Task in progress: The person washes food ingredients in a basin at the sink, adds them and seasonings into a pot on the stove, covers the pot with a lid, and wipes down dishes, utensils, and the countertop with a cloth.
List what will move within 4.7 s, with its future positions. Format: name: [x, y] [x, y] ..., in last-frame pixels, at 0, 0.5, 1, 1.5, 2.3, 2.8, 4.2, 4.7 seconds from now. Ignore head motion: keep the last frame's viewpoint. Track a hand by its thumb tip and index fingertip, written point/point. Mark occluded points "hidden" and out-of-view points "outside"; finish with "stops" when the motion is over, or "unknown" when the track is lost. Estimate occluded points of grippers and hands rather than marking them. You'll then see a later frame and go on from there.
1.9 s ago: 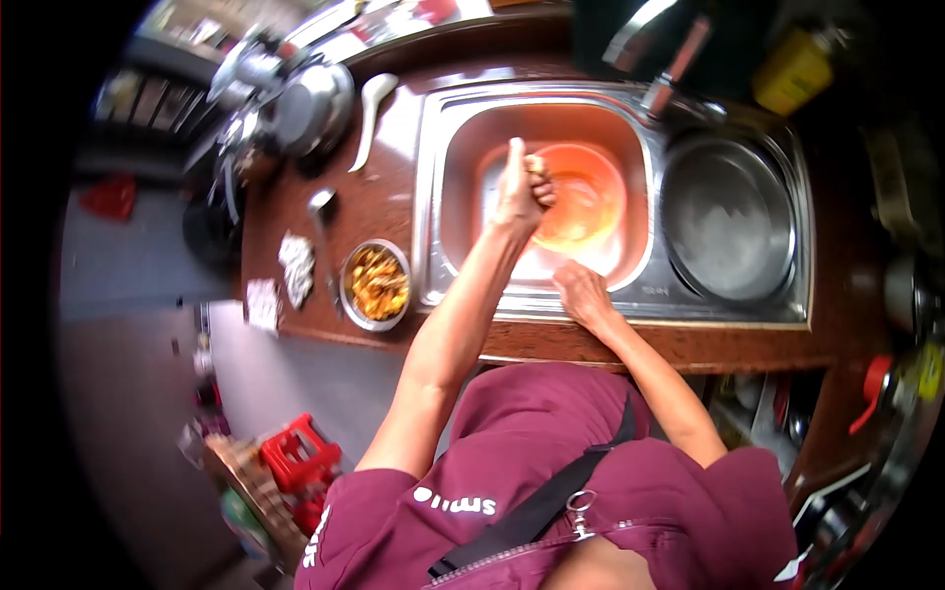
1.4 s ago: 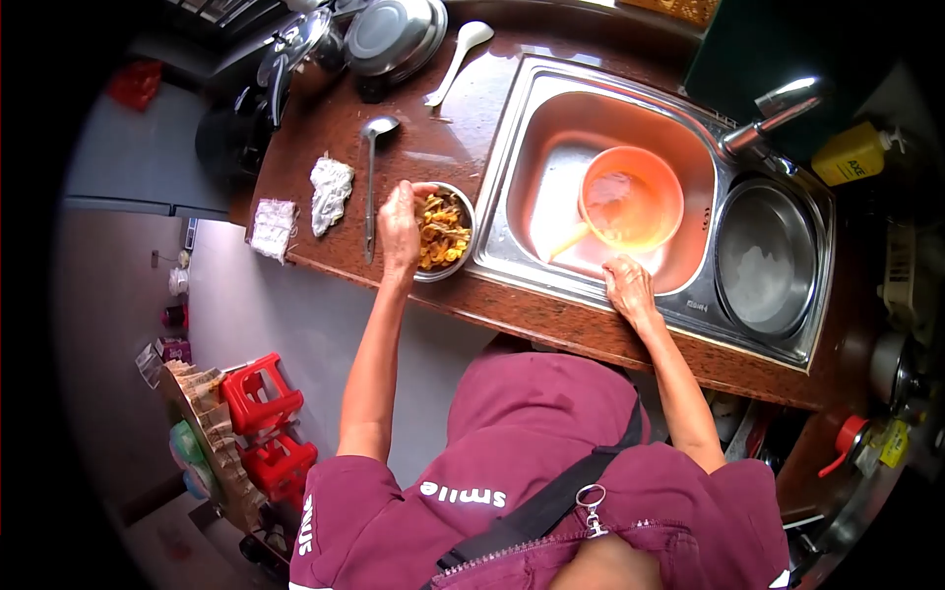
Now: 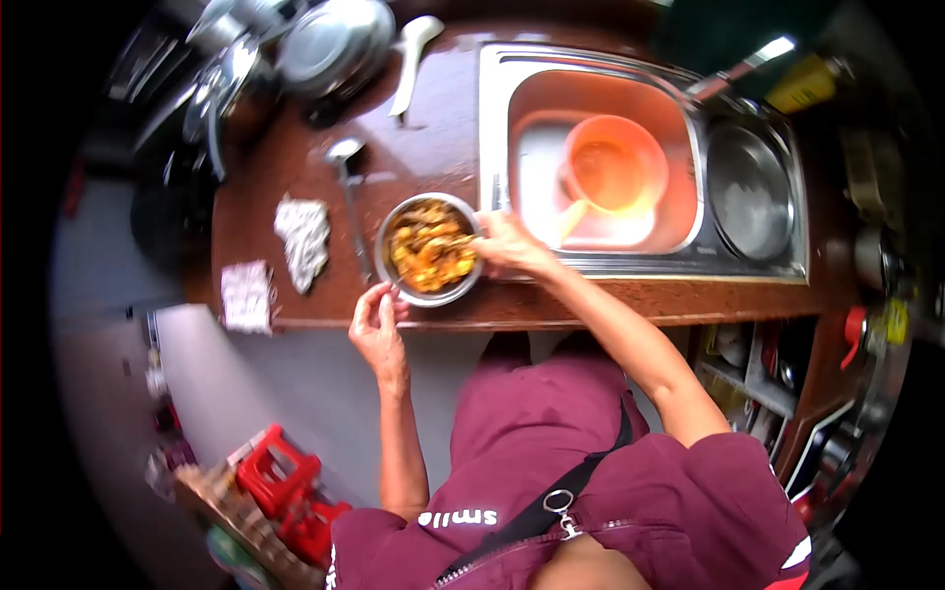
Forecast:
steel bowl: [430, 249] [731, 350] [783, 481] [787, 508] [787, 531] [816, 527] [853, 487] [835, 416]
glass pot lid with black knob: hidden hidden [863, 491] [861, 478] [869, 485] [886, 411] [885, 376] [884, 377]
left hand: [385, 296]/[387, 284] [644, 293]/[636, 273] [840, 429]/[840, 427] [859, 469]/[862, 467] [875, 469]/[878, 463] [895, 386]/[897, 380] [893, 358]/[895, 351] [893, 361]/[895, 355]
right hand: [465, 245]/[464, 235] [730, 354]/[722, 347] [766, 498]/[765, 493] [769, 524]/[768, 518] [772, 545]/[771, 540] [805, 542]/[803, 538] [843, 502]/[842, 500] [829, 426]/[825, 425]

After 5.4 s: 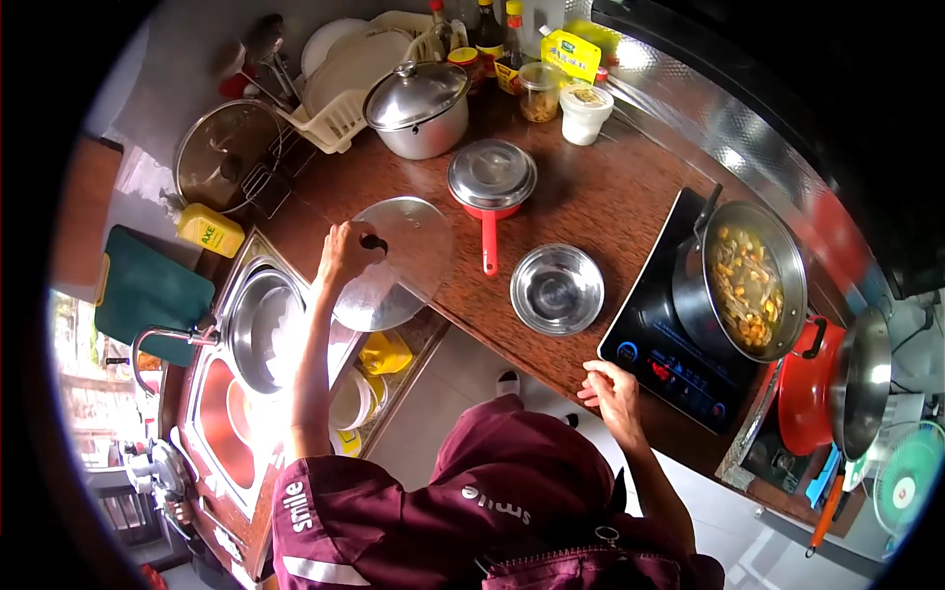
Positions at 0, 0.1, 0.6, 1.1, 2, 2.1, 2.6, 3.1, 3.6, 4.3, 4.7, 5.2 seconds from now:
glass pot lid with black knob: [387, 261] [386, 257] [389, 243] stops
small steel dish: [492, 174] [492, 174] [486, 174] [499, 173] [581, 244] [576, 250] [571, 256] hidden hidden hidden [571, 254] [571, 254]
red plastic scoop: [490, 211] [490, 211] [490, 211] [490, 211] [490, 211] [490, 211] [492, 178] [539, 203] [626, 266] [628, 294] [638, 300] [659, 293]
handful of raw meat pieces: hidden hidden hidden hidden [509, 179] [509, 179] [509, 179] [551, 198] hidden hidden hidden [689, 280]
left hand: [377, 252]/[372, 239] [380, 247]/[375, 234] [384, 237]/[384, 227] [380, 222]/[375, 193] [477, 246]/[470, 239] [478, 241]/[477, 241] [492, 209]/[502, 225] [504, 253]/[488, 278] [582, 310]/[556, 333] [587, 336]/[563, 355] [598, 340]/[577, 359] [620, 332]/[595, 353]
right hand: [592, 374]/[586, 366] [590, 365]/[585, 359] [474, 209]/[510, 148] [479, 200]/[537, 159] [565, 256]/[611, 231] [559, 265]/[606, 238] [568, 266]/[606, 247] [553, 237]/[570, 196] [617, 289]/[616, 236] [608, 306]/[593, 277] [621, 312]/[606, 292] [676, 301]/[684, 278]

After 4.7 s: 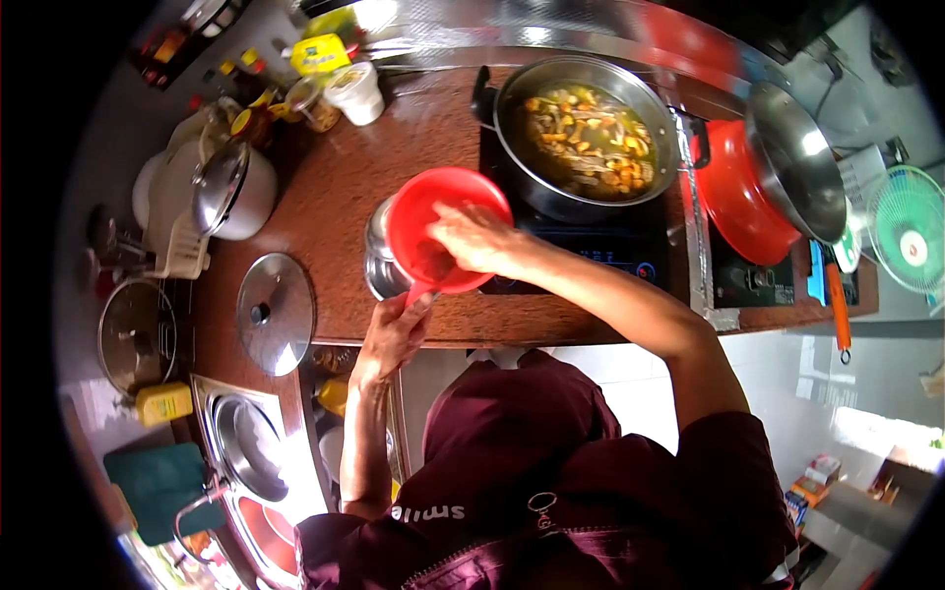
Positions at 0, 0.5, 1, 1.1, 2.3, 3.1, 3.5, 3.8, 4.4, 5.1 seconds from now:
red plastic scoop: [447, 230] [440, 213] [421, 222] [420, 223] [429, 220] [309, 191] [320, 177] stops
handful of raw meat pieces: hidden [469, 181] [593, 130] [582, 133] hidden [587, 135] stops
left hand: [428, 292]/[423, 322] [433, 274]/[430, 307] [416, 285]/[413, 315] [415, 285]/[412, 317] [407, 286]/[404, 318] [301, 224]/[314, 233] [289, 231]/[293, 235] [263, 307]/[248, 302] [260, 311]/[249, 303] [258, 313]/[247, 301]
right hand: [461, 247]/[437, 237] [458, 211]/[449, 185] [592, 137]/[579, 116] [587, 135]/[576, 107] [579, 134]/[572, 114] [447, 320]/[439, 311] [447, 338]/[442, 329] [443, 366]/[438, 359] [353, 152]/[352, 129] [328, 95]/[353, 55]

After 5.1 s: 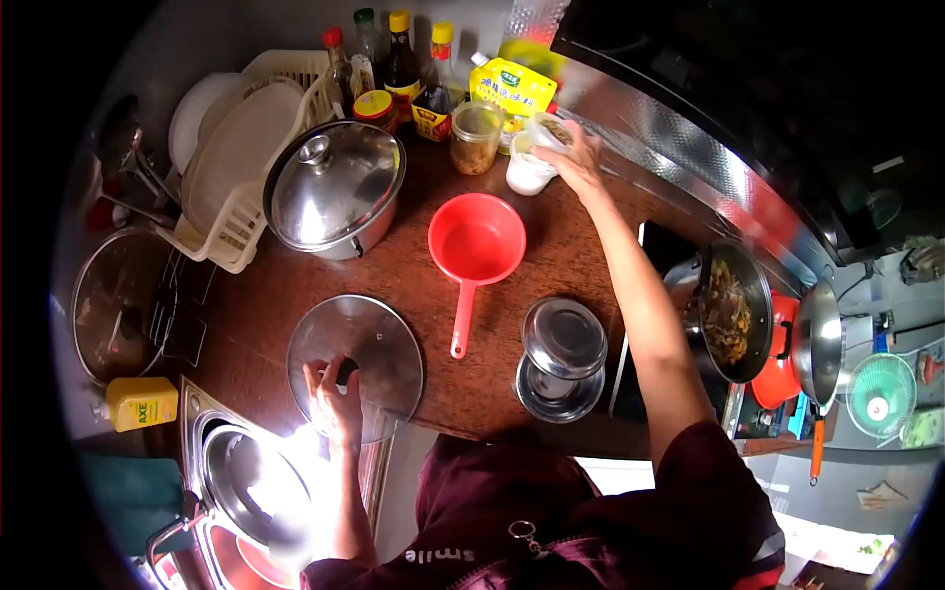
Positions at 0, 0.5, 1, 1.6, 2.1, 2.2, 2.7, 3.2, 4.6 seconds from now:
round plastic tub lid with label: [551, 134] [553, 236] stops
small white plastic spoon: hidden [546, 152] [544, 144] [545, 152] [551, 152] [554, 152] [749, 250] [792, 317] [782, 294]
right hand: [533, 157]/[568, 125] [558, 197]/[582, 182] [553, 154]/[549, 152] [565, 155]/[555, 155] [573, 152]/[563, 152] [577, 151]/[566, 151] [773, 279]/[767, 270] [804, 340]/[800, 331] [788, 332]/[792, 316]

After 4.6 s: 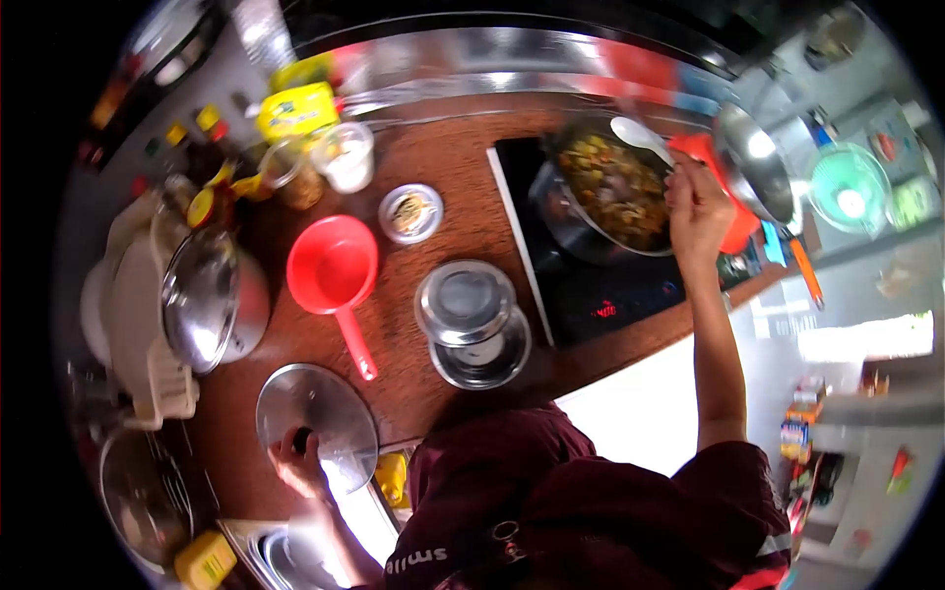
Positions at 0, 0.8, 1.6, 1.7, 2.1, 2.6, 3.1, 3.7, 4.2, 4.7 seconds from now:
small white plastic spoon: [644, 139] [335, 143] [355, 128] [355, 127] [364, 118] [685, 143] [703, 174] [626, 117] [347, 137] [351, 139]
right hand: [682, 176]/[677, 156] [342, 135]/[340, 137] [379, 112]/[371, 111] [382, 118]/[375, 115] [397, 99]/[386, 106] [726, 161]/[714, 152] [737, 188]/[727, 182] [681, 134]/[669, 126] [370, 118]/[364, 119] [410, 250]/[389, 198]

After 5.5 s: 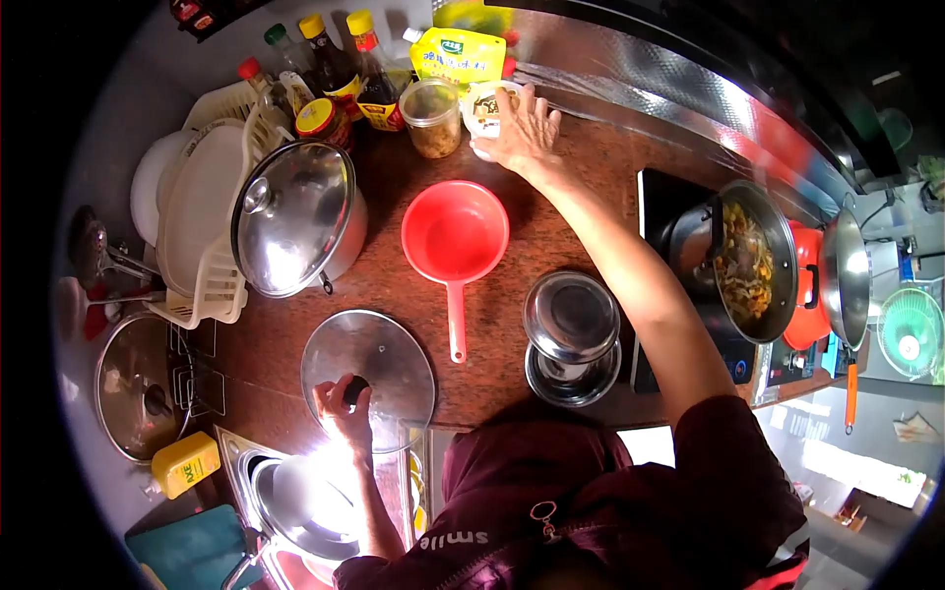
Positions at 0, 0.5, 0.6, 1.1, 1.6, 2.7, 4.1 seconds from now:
glass pot lid with black knob: [368, 381] [369, 381] [368, 380] [368, 418] [716, 319] [768, 275] [761, 280]
left hand: [368, 394]/[351, 378] [370, 396]/[353, 378] [365, 395]/[351, 378] [365, 430]/[355, 417] [757, 323]/[773, 301] [788, 271]/[787, 251] [518, 512]/[509, 505]
right hand: [478, 148]/[500, 92] [577, 268]/[585, 245] [599, 320]/[604, 305] [688, 411]/[689, 404] [751, 416]/[754, 410] [761, 415]/[763, 410] [594, 356]/[591, 324]

